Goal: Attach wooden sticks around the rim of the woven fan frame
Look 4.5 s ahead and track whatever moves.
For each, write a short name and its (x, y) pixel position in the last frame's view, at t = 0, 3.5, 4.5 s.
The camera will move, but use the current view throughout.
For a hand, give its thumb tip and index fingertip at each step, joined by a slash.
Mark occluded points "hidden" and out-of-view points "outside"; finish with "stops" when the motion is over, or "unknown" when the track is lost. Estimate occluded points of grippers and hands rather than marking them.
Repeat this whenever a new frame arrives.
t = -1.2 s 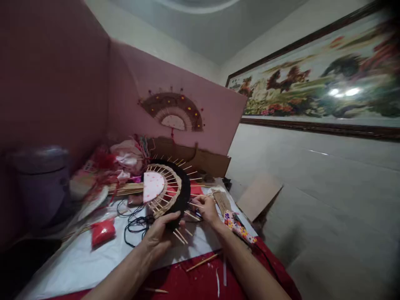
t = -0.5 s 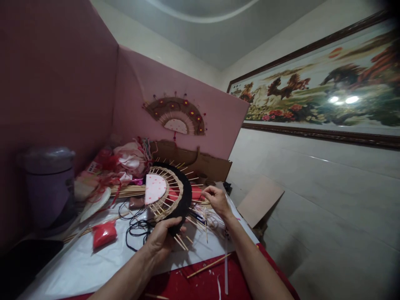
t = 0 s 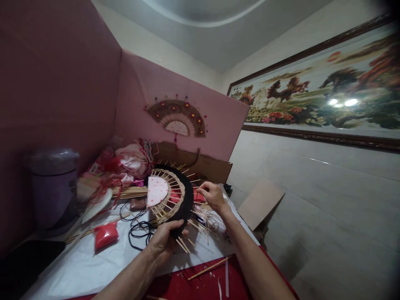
woven fan frame with black band and wooden spokes: (171, 196) hidden (180, 227)
left hand: (184, 222)/(186, 218) (155, 180)/(155, 178) (157, 198)/(159, 190)

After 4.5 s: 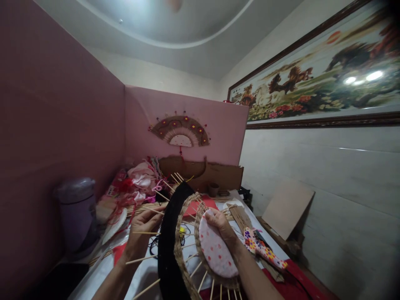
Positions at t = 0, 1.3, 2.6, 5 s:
woven fan frame with black band and wooden spokes: (193, 242) (199, 241) (203, 234) hidden
black yarn: (156, 242) (160, 241) (163, 242) (165, 243)
left hand: (165, 214)/(167, 206) (166, 220)/(170, 220) (170, 221)/(175, 220) (165, 225)/(172, 221)
right hand: (206, 213)/(208, 217) (210, 210)/(212, 212) (218, 204)/(219, 209) unknown

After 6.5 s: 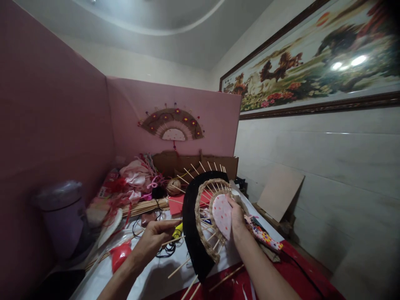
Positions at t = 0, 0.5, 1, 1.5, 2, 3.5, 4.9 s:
woven fan frame with black band and wooden spokes: (208, 217) (210, 215) (213, 211) (215, 207) (217, 205) (218, 203) (217, 199)
black yarn: (166, 245) (164, 245) (164, 244) (167, 246) (168, 245) (164, 247) (147, 226)
left hand: (177, 232)/(185, 224) (175, 229)/(181, 222) (169, 223)/(173, 217) (175, 227)/(180, 228) (176, 227)/(180, 225) (179, 235)/(185, 226) (177, 231)/(182, 225)
right hand: (227, 196)/(225, 198) (230, 196)/(229, 199) (235, 193)/(235, 197) (236, 193)/(237, 199) (238, 194)/(238, 200) (240, 195)/(238, 199) (242, 195)/(235, 196)

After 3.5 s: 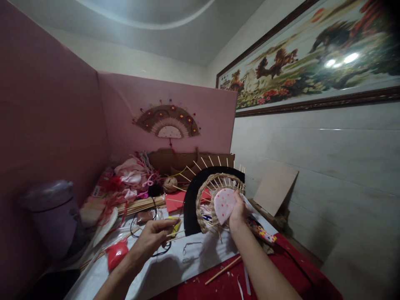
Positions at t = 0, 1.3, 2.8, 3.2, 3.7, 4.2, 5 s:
woven fan frame with black band and wooden spokes: (214, 200) (214, 196) (217, 190) (217, 191) stops
black yarn: (160, 245) (143, 224) (162, 242) (162, 242) (144, 229) (154, 247) (145, 255)
left hand: (175, 232)/(181, 223) (173, 228)/(178, 222) (171, 224)/(177, 217) (172, 224)/(177, 217) (178, 226)/(182, 218) stops
right hand: (235, 191)/(234, 195) (238, 192)/(231, 192) (222, 191)/(222, 191) (221, 192)/(221, 191) (220, 193)/(219, 191) (220, 193)/(218, 191) (218, 195)/(214, 193)

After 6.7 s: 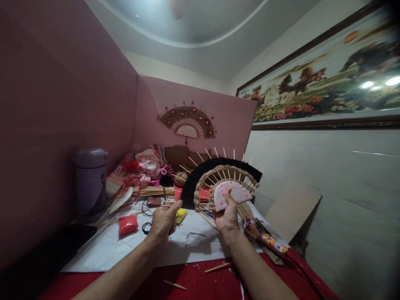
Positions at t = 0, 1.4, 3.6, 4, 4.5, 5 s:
left hand: (184, 199)/(176, 210) (188, 206)/(187, 207) (186, 203)/(184, 204) (182, 198)/(182, 202) (185, 200)/(185, 203) (186, 204)/(188, 206)

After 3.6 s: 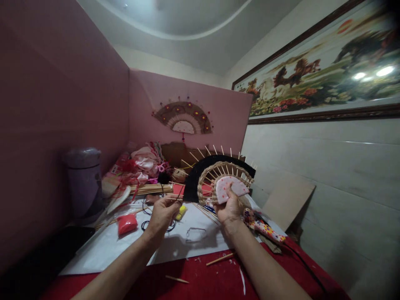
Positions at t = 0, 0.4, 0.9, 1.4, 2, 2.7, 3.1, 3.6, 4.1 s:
left hand: (185, 199)/(183, 200) (180, 194)/(180, 199) (183, 197)/(184, 199) (185, 200)/(187, 202) (187, 202)/(185, 207) (184, 201)/(181, 203) (184, 200)/(180, 204) (185, 199)/(182, 205) (183, 198)/(179, 209)

